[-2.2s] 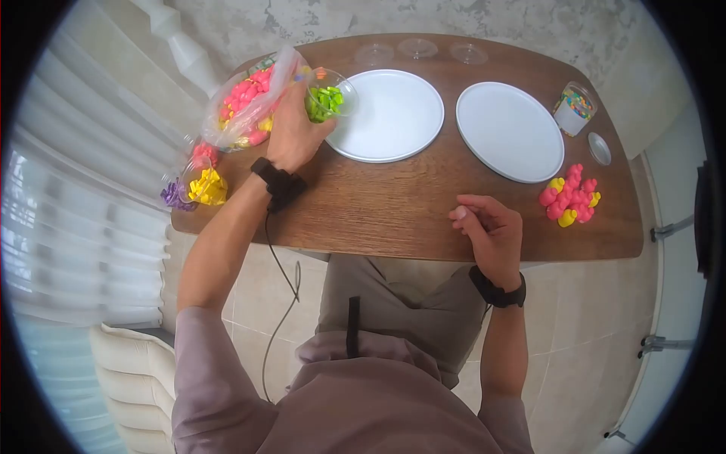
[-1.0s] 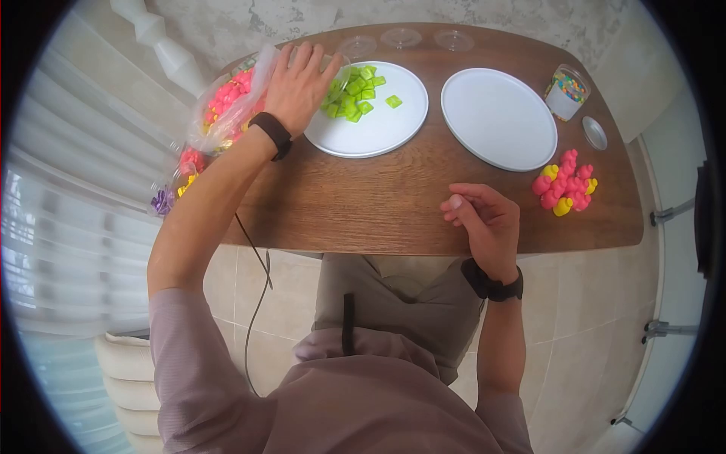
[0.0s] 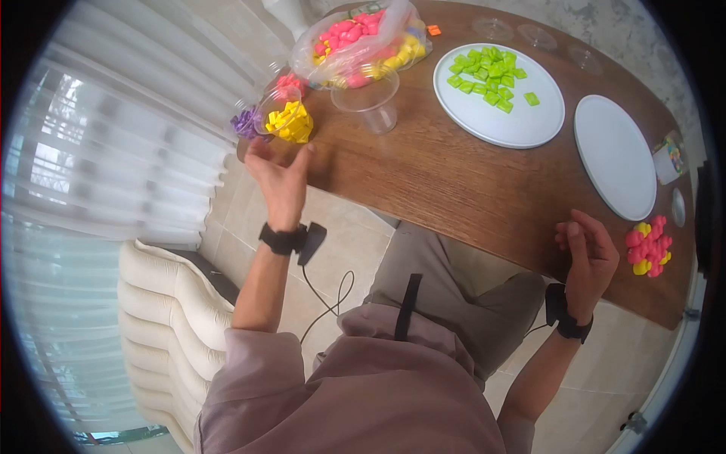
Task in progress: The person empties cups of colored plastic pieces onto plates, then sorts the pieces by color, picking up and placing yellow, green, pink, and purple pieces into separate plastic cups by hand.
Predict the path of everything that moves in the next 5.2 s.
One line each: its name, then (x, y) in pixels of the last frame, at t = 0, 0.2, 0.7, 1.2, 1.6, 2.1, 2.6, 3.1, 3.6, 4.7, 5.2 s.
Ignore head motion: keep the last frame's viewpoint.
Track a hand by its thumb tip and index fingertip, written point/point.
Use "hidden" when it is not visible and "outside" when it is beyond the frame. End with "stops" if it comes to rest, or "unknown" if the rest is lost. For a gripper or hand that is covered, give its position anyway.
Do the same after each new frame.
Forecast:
clear plastic cup (yellow pieces): (286, 118) (284, 119) (325, 136) (496, 114) (516, 107) (497, 94) (316, 109) (310, 117) (324, 105) stops
clear plastic cup (purple pieces): (245, 120) (245, 120) (245, 120) (245, 120) (245, 120) (245, 120) (245, 120) (245, 120) (247, 121) (586, 123) (619, 128)
left hand: (310, 147)/(264, 138) (308, 127)/(271, 120) (356, 157)/(300, 110) (488, 141)/(472, 81) (480, 117)/(502, 71) (466, 94)/(494, 67) (345, 115)/(290, 83) (335, 135)/(304, 125) (274, 124)/(248, 117) (578, 151)/(566, 82) (596, 124)/(614, 106)

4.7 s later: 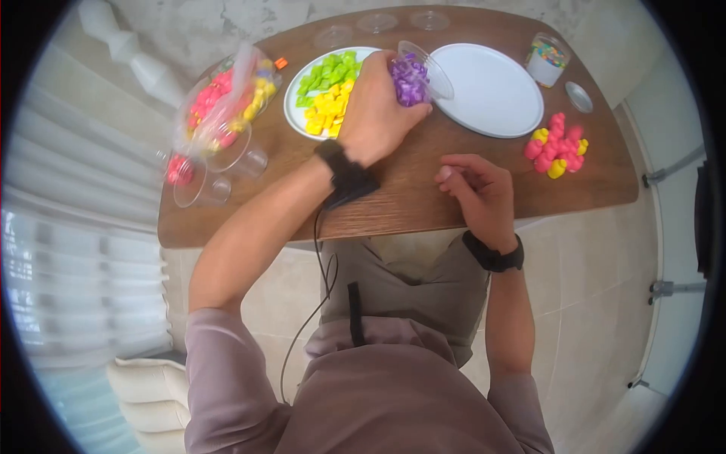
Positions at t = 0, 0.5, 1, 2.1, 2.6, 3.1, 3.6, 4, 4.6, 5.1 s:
clear plastic cup (purple pieces): (417, 77) (466, 63) (446, 32) (184, 204) stops
clear plastic cup (pink pieces): (178, 169) (178, 169) (178, 169) (178, 169) (178, 169) (168, 176) (168, 176) (140, 230) (379, 126) (467, 83)
left hand: (425, 105)/(388, 53) (445, 72)/(456, 45) (428, 47)/(450, 15) (166, 223)/(147, 220) (170, 160)/(150, 160) (152, 180)/(154, 180) (177, 178)/(160, 170) (125, 225)/(129, 220) (408, 142)/(375, 111) (475, 109)/(445, 64)

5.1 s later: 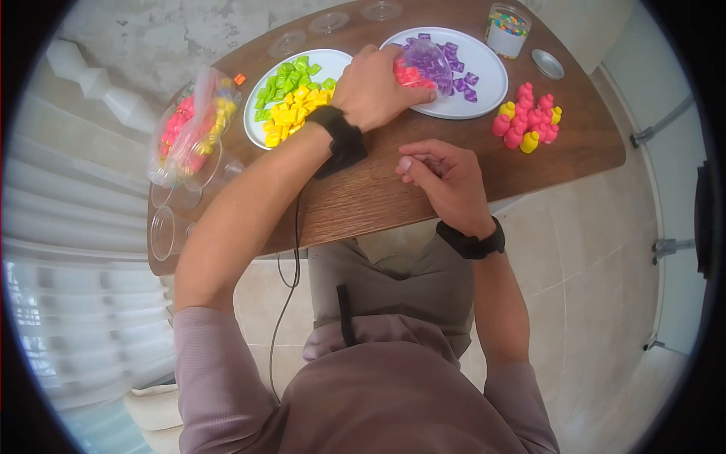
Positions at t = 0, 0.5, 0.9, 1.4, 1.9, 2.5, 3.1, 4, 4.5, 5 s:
clear plastic cup (purple pieces): (170, 234) (170, 234) (170, 234) (170, 234) (170, 234) (185, 231) (193, 229) stops
clear plastic cup (pink pieces): (420, 68) (446, 63) (409, 56) (175, 196) (131, 263) (149, 245) (160, 246) (163, 238) stops
left hand: (429, 94)/(393, 53) (445, 86)/(418, 49) (408, 83)/(377, 46) (203, 219)/(155, 166) (134, 263)/(111, 259) (150, 250)/(137, 239) (171, 247)/(153, 249) (299, 292)/(276, 273) (333, 287)/(320, 267) (333, 288)/(325, 271)
right hand: (406, 163)/(401, 150) (408, 161)/(402, 151) (407, 161)/(400, 150) (411, 162)/(404, 151) (406, 165)/(403, 154) (407, 162)/(403, 152) (427, 197)/(418, 176) (371, 195)/(367, 144) (378, 237)/(390, 165) (443, 241)/(488, 167)

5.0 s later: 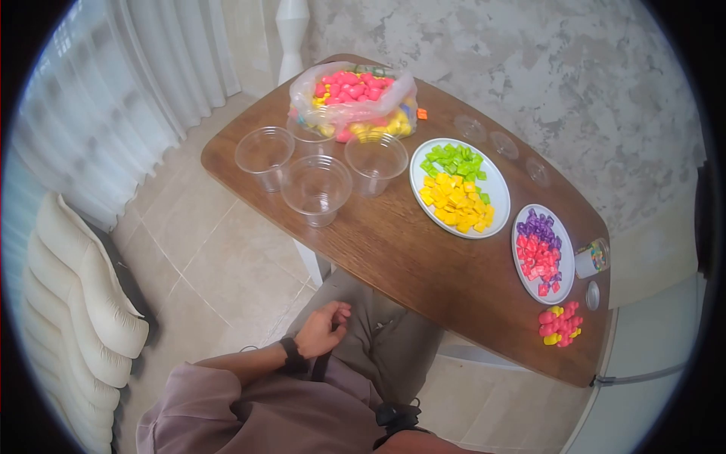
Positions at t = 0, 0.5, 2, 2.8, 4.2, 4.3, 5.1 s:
left hand: (342, 326)/(347, 309) (353, 330)/(359, 318) (479, 371)/(483, 367) (475, 374)/(480, 369) (476, 370)/(477, 364) (476, 370)/(476, 364) (478, 356)/(475, 350)
right hand: (541, 368)/(580, 349) (542, 372)/(581, 362) (506, 314)/(512, 304) stops

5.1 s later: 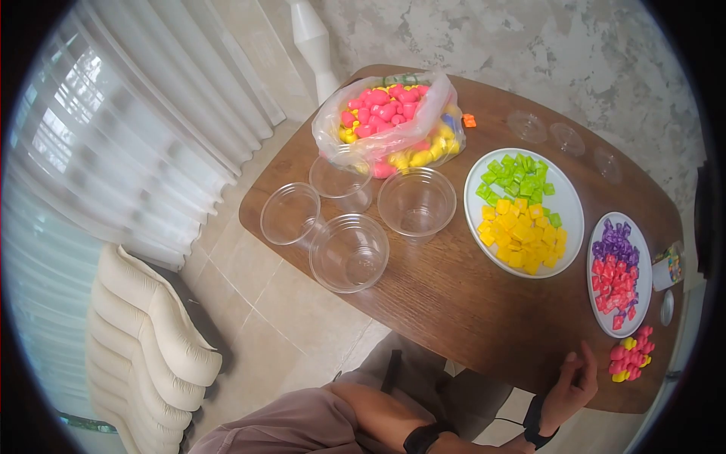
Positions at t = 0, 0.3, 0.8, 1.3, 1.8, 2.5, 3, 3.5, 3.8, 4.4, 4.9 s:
left hand: outside/(506, 451) outside/(504, 453) (408, 406)/(402, 360) (393, 349)/(370, 325) outside outside (337, 382)/(307, 362) (373, 391)/(381, 393) outside unknown
right hand: (574, 355)/(583, 341) (574, 355)/(584, 341) (573, 354)/(584, 341) (574, 353)/(583, 339) (576, 354)/(586, 337) (579, 355)/(588, 337) (580, 354)/(589, 340) (575, 353)/(584, 338) (570, 353)/(577, 344) (562, 356)/(570, 346) (557, 357)/(568, 347)

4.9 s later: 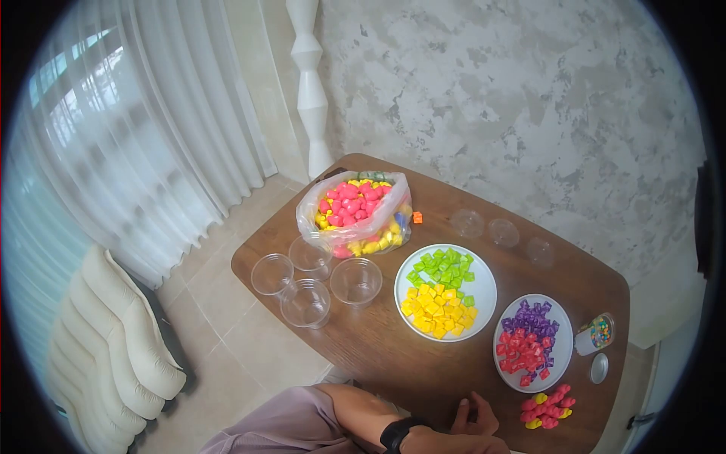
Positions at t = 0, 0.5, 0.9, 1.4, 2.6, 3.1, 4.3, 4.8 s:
left hand: outside outside outside outside outside outside (488, 436)/(497, 442) (489, 430)/(497, 435)

